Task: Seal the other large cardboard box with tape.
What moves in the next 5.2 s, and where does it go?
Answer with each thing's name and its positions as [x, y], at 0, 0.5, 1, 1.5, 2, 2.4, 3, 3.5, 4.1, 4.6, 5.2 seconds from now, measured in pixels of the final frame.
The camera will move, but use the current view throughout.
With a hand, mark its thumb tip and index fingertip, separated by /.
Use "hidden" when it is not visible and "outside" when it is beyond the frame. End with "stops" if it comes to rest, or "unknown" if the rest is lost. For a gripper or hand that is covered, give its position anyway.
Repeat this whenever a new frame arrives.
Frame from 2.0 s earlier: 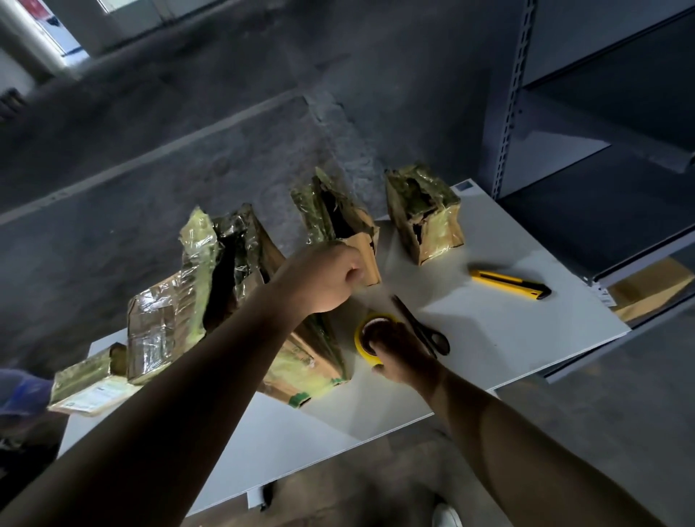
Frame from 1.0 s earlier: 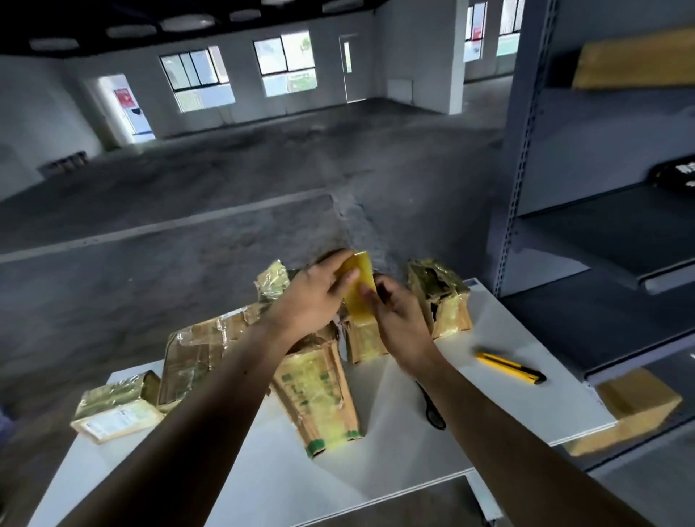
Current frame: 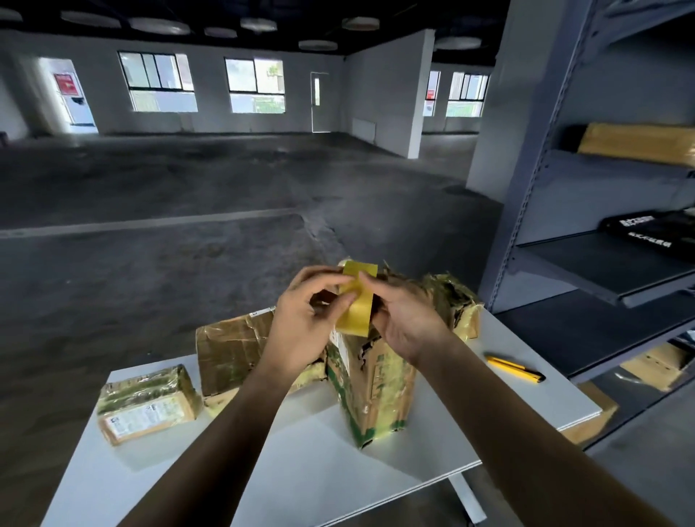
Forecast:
yellow packing tape roll: [356, 298] [377, 292] [392, 304] [381, 270] [381, 272] [385, 282] [385, 301] [390, 282] [378, 285] [365, 295] [393, 322]
left hand: [351, 294]/[353, 279] [371, 277]/[372, 261] [388, 279]/[387, 288] [360, 267]/[373, 269] [370, 269]/[366, 238] [358, 272]/[358, 269] [341, 285]/[355, 269] [362, 271]/[366, 265] [329, 272]/[331, 272] [317, 285]/[329, 278] [318, 293]/[316, 297]
right hand: [360, 275]/[348, 276] [381, 270]/[374, 274] [402, 238]/[392, 265] [383, 262]/[394, 255] [379, 276]/[365, 262] [373, 288]/[364, 281] [369, 293]/[373, 294] [375, 282]/[380, 282] [352, 311]/[352, 285] [345, 327]/[340, 298] [368, 318]/[383, 319]

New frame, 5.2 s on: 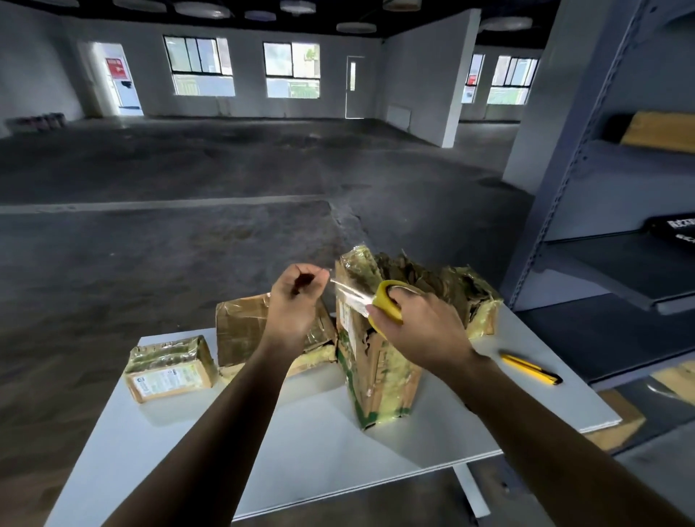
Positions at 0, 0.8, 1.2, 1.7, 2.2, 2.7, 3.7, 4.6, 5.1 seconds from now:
yellow packing tape roll: [395, 308] [409, 366] [418, 362] [421, 361] [424, 365] [482, 345] [450, 273] [384, 303] [372, 368]
left hand: [324, 275]/[322, 278] [340, 333]/[338, 333] [363, 322]/[360, 322] [408, 301]/[418, 288] [426, 316]/[436, 303] [417, 312]/[422, 302] [445, 234]/[446, 254] [313, 257]/[316, 259] [332, 306]/[337, 311]
right hand: [369, 301]/[387, 304] [375, 378]/[387, 357] [384, 374]/[396, 353] [387, 374]/[401, 357] [389, 372]/[401, 354] [445, 340]/[456, 341] [448, 297]/[447, 281] [357, 309]/[369, 295] [345, 393]/[350, 364]

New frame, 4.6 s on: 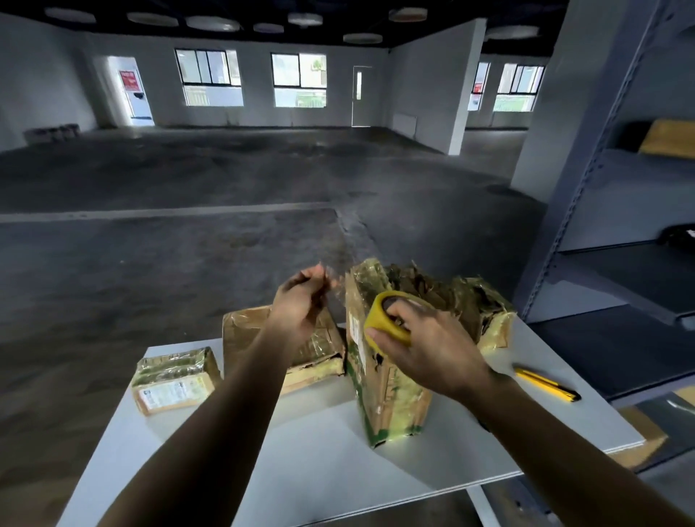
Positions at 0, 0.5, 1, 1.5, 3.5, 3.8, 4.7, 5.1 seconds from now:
yellow packing tape roll: [397, 321] [384, 389] [398, 387] [413, 385] [491, 341] [460, 322] [449, 324] [449, 326]
tall cardboard box with green print: [387, 356] [387, 356] [387, 356] [385, 345] [410, 351] [404, 351] stops
left hand: [323, 271]/[326, 273] [341, 320]/[346, 325] [369, 313]/[368, 319] [355, 331]/[409, 295] [382, 347]/[448, 313] [386, 373]/[417, 310] [411, 362]/[423, 295] [449, 353]/[426, 293]
right hand: [370, 327]/[381, 312] [357, 415]/[361, 382] [366, 406]/[379, 393] [383, 410]/[393, 387] [464, 332]/[471, 333] [438, 314]/[448, 311] [432, 309]/[437, 325] [437, 308]/[436, 319]

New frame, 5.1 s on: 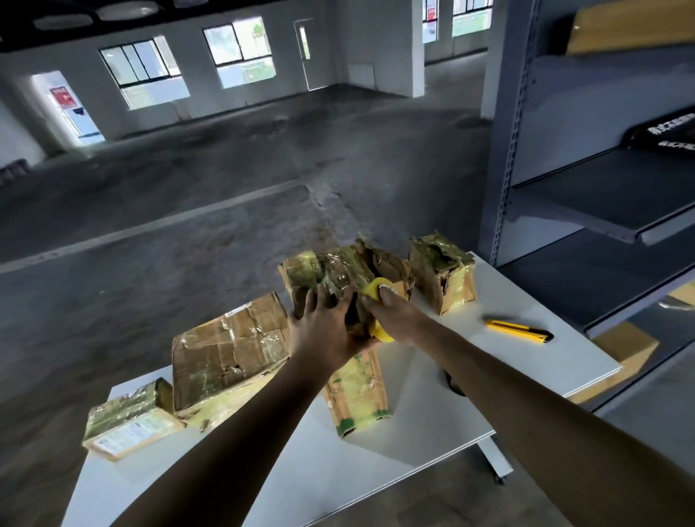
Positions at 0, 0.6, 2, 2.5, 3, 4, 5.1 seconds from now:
yellow packing tape roll: [381, 309] [392, 277] [257, 318] [264, 351] [273, 313] [275, 280] [269, 292]
tall cardboard box with green print: [339, 342] [341, 344] [337, 356] stops
left hand: [382, 340]/[350, 279] [385, 328]/[351, 281] [244, 304]/[250, 278] [255, 295]/[281, 308] [245, 277]/[256, 279] [256, 263]/[278, 267] [252, 269]/[283, 267]
right hand: [362, 293]/[369, 303] [383, 275]/[389, 289] [249, 297]/[253, 291] [249, 377]/[247, 351] [268, 351]/[263, 315] [282, 257]/[266, 280] [275, 285]/[267, 291]

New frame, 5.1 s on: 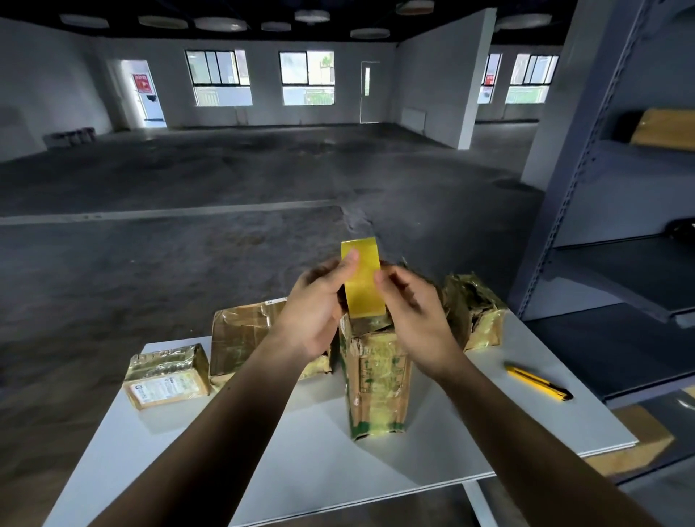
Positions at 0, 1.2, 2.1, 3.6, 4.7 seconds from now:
yellow packing tape roll: [363, 277] [366, 272] [360, 268] [359, 286] [345, 346]
left hand: [355, 255]/[374, 261] [362, 262]/[372, 266] [351, 243]/[369, 256] [349, 248]/[361, 273] [337, 305]/[335, 304]
right hand: [375, 271]/[361, 275] [375, 264]/[368, 281] [369, 269]/[366, 260] [364, 299]/[356, 289] [345, 341]/[338, 348]

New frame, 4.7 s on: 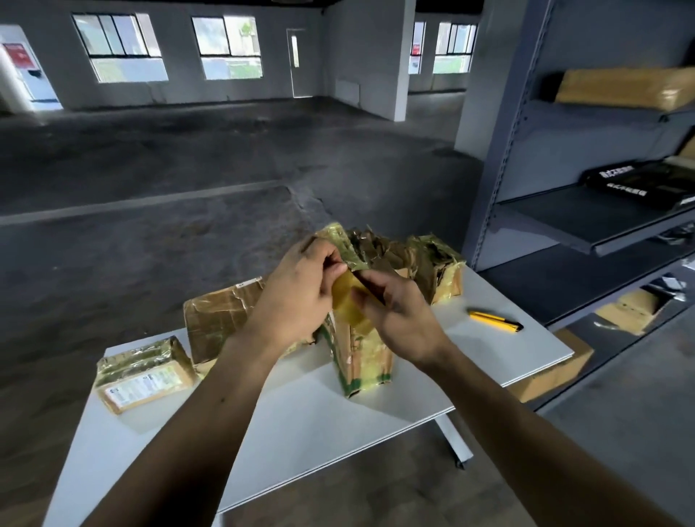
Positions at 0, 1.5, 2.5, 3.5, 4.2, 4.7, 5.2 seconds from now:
yellow packing tape roll: [352, 299] [413, 352] [400, 328] [411, 322] [441, 311] [424, 297] [409, 301]
tall cardboard box with green print: [355, 315] [355, 315] [355, 315] [356, 306] [365, 306] [373, 303] [370, 309]
left hand: [338, 262]/[335, 263] [305, 286]/[303, 281] [336, 278]/[334, 273] [401, 293]/[407, 260] [372, 296]/[407, 271] [416, 280]/[402, 250] [401, 281]/[380, 263]
right hand: [352, 294]/[346, 301] [363, 334]/[379, 325] [376, 336]/[385, 321] [388, 341]/[399, 323] [408, 311]/[424, 307] [393, 311]/[410, 296] [394, 324]/[394, 296]

